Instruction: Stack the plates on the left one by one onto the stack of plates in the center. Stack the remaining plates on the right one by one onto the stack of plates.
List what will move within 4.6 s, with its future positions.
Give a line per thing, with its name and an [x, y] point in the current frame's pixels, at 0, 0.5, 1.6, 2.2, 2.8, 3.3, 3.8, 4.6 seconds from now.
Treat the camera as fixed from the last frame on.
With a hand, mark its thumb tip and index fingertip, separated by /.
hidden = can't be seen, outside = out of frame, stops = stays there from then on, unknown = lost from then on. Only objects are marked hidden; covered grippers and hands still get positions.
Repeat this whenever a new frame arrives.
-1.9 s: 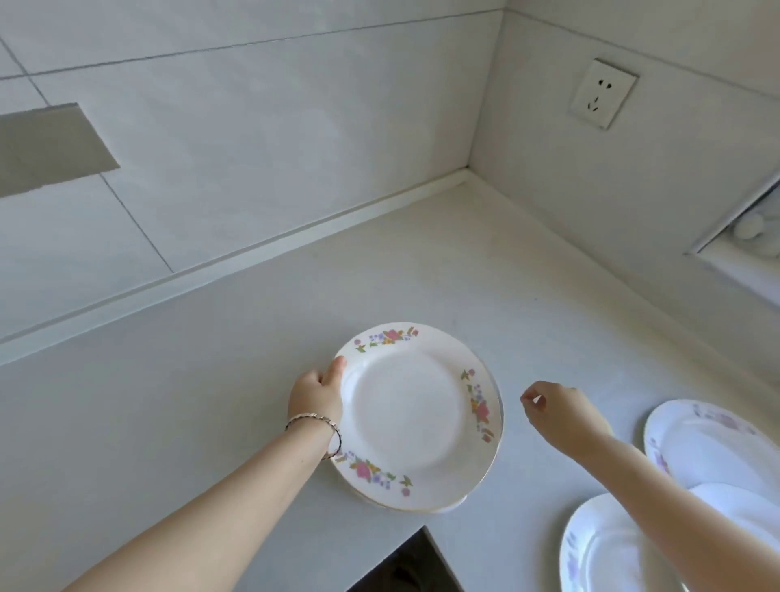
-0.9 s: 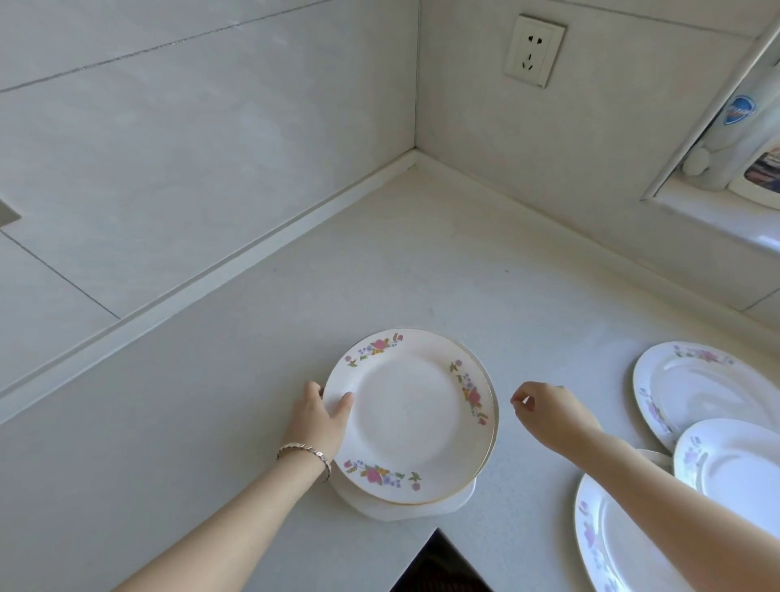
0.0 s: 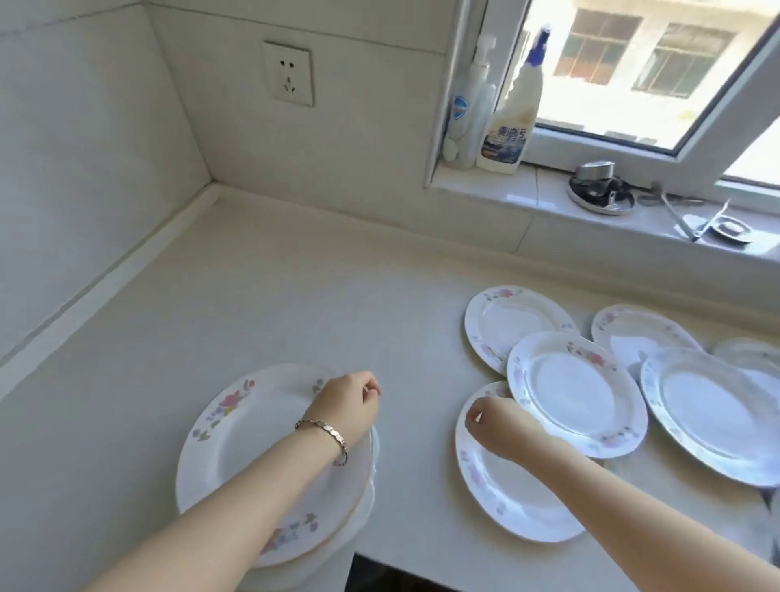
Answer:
white plate with pink flowers: [575, 392] [609, 384] [449, 397] [284, 462] [282, 460] [271, 459] stops
white plate with pink flowers: [526, 466] [526, 466] [526, 466] [526, 466] [526, 466] [526, 466] [519, 461] [421, 385]
left hand: [365, 387]/[380, 397] [457, 390]/[472, 399] [243, 402]/[260, 394] [113, 501]/[138, 480] [167, 463]/[183, 445] [366, 386]/[374, 378] [368, 394]/[375, 388] [220, 416]/[232, 402]
right hand: [477, 416]/[482, 431] [619, 407]/[659, 421] [480, 353]/[486, 368] [356, 411]/[359, 426] [343, 423]/[359, 399] [553, 436]/[569, 421] [539, 435]/[568, 428] [460, 342]/[466, 336]

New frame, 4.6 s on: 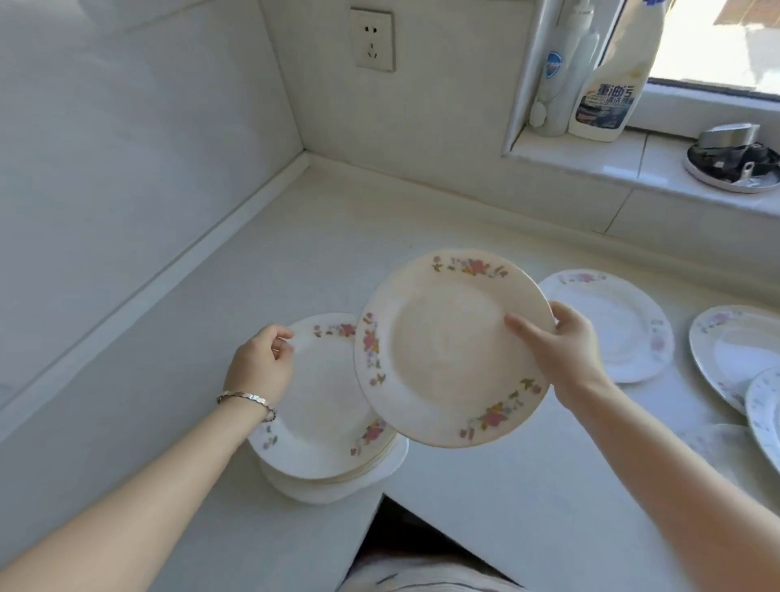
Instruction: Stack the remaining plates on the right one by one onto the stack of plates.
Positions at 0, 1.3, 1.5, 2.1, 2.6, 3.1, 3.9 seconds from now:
white plate with pink flowers: [455, 347] [327, 391] [327, 391] [327, 391] [327, 391] [327, 391] hidden
white plate with pink flowers: [606, 326] [606, 326] [606, 326] [603, 321] [469, 312] [334, 378] [317, 394]
left hand: [281, 347]/[293, 338] [302, 345]/[314, 334] [385, 316]/[393, 310] [427, 307]/[433, 306] [310, 319]/[320, 311] [208, 386]/[220, 375] [230, 370]/[240, 358]
right hand: [506, 313]/[515, 308] [448, 357]/[453, 364] [548, 359]/[544, 361] [604, 365]/[607, 368] [528, 344]/[522, 328] [398, 386]/[389, 369] [382, 360]/[397, 345]

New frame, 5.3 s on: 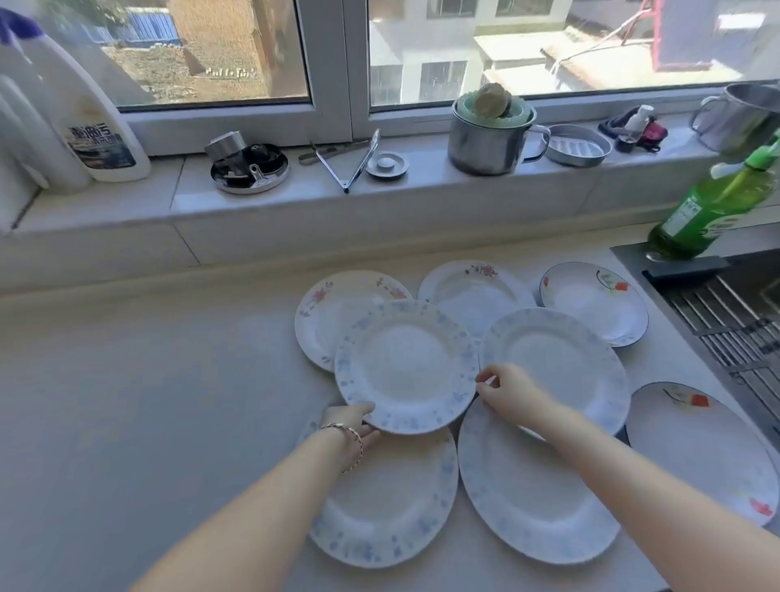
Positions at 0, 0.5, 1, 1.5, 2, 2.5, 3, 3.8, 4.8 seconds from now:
white plate with blue-patterned rim: [406, 365] [388, 372] [134, 457] outside outside outside outside stops
white plate with blue-patterned rim: [380, 488] [380, 488] [380, 488] [380, 488] [380, 488] [380, 488] [380, 488] [382, 467] outside
left hand: [374, 412]/[374, 406] [332, 405]/[339, 409] outside outside outside outside outside [181, 500]/[188, 505] outside
right hand: [479, 383]/[475, 386] [485, 361]/[470, 363] [281, 414]/[274, 420] outside outside [3, 559]/outside [122, 541]/[120, 550] [396, 417]/[419, 407] [48, 494]/[50, 488]

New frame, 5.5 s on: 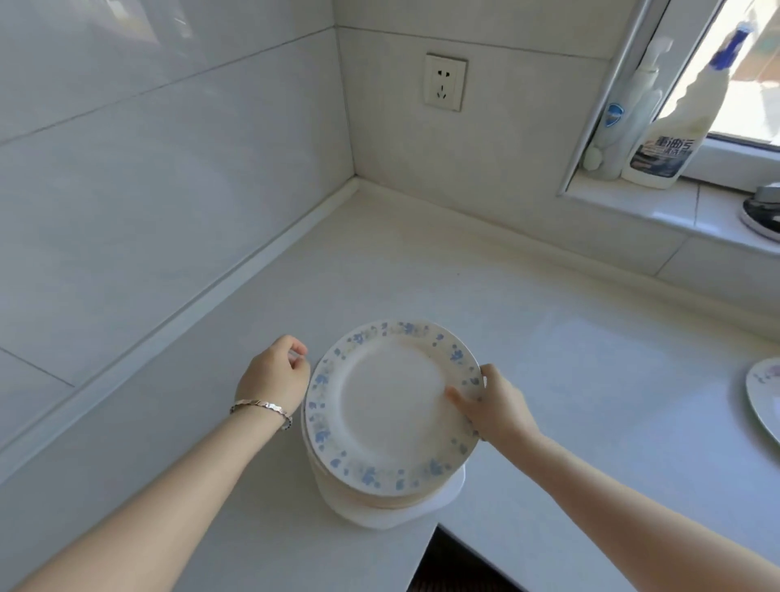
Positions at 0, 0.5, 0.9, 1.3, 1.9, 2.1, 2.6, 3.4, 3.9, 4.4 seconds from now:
white plate with blue-patterned rim: [394, 406] [389, 410] [378, 400] [378, 400] [378, 400] [378, 400] [378, 400] [378, 400] hidden hidden
white plate with pink flowers: [767, 397] [767, 397] [767, 397] [767, 397] outside [776, 409] [664, 369] [389, 388] [389, 403] [386, 405]
left hand: [293, 360]/[302, 355] [329, 353]/[337, 346] [533, 388]/[549, 397] [733, 466]/[750, 472] outside [770, 405]/outside [636, 368]/[654, 379] [329, 403]/[333, 409] [320, 408]/[312, 438] [317, 392]/[317, 393]
right hand: [450, 384]/[467, 379] [449, 389]/[478, 387] [659, 437]/[648, 440] outside outside outside outside [538, 399]/[526, 398] [516, 399]/[513, 403] [515, 414]/[511, 415]

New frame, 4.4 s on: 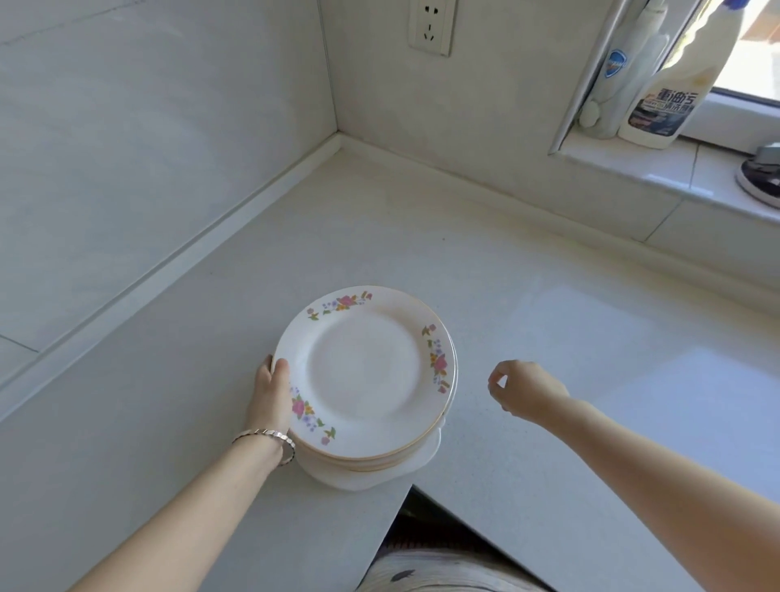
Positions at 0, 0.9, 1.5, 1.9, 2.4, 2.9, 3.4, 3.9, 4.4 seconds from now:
white plate with pink flowers: [363, 371] [308, 369] [308, 369] [308, 369] [308, 369] [308, 369] [308, 369] hidden hidden
white plate with pale blue rim: outside outside outside outside outside [639, 411] [400, 363] [372, 364] [361, 372]
left hand: [286, 357]/[290, 358] [672, 437]/[666, 443] outside outside outside [480, 316]/[483, 314] [272, 319]/[289, 322] [272, 320]/[284, 318] [311, 313]/[325, 310]
right hand: [492, 379]/[488, 381] outside outside outside outside [724, 373]/[746, 409] [468, 321]/[485, 348] [433, 330]/[452, 328] [448, 338]/[464, 344]

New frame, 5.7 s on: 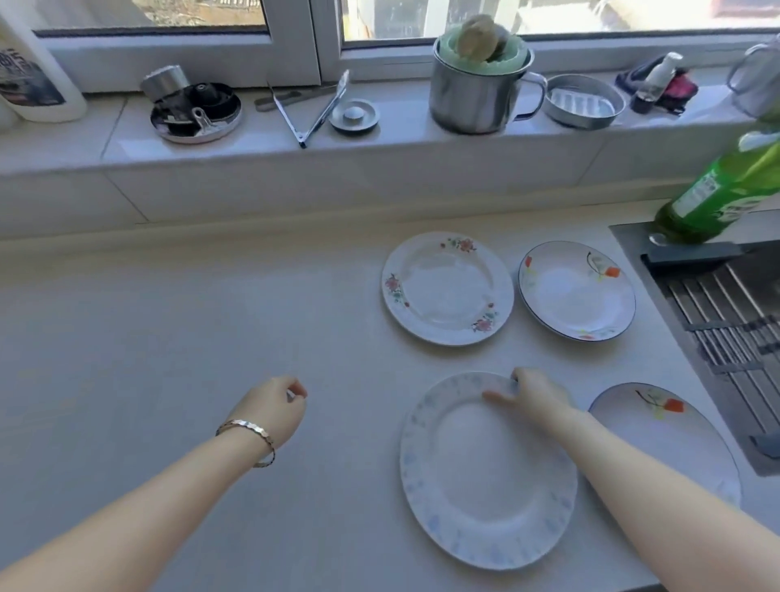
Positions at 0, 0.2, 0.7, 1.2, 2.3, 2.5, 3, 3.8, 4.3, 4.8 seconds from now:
white plate with pale blue rim: [489, 470] [491, 469] [316, 423] outside outside outside outside hidden hidden hidden
white plate with orange flowers: [447, 288] [447, 288] [447, 288] [447, 288] [447, 288] [447, 288] [447, 288] [447, 288] [436, 297] [288, 304]
left hand: [292, 395]/[306, 397] [289, 393]/[305, 394] [118, 441]/[136, 438] outside outside outside outside [401, 363]/[406, 355] [416, 324]/[416, 318] [224, 368]/[219, 363]
right hand: [482, 387]/[513, 394] [484, 387]/[521, 388] [371, 339]/[385, 361] outside outside outside outside [509, 369]/[502, 376] [516, 348]/[510, 354] [422, 358]/[415, 368]

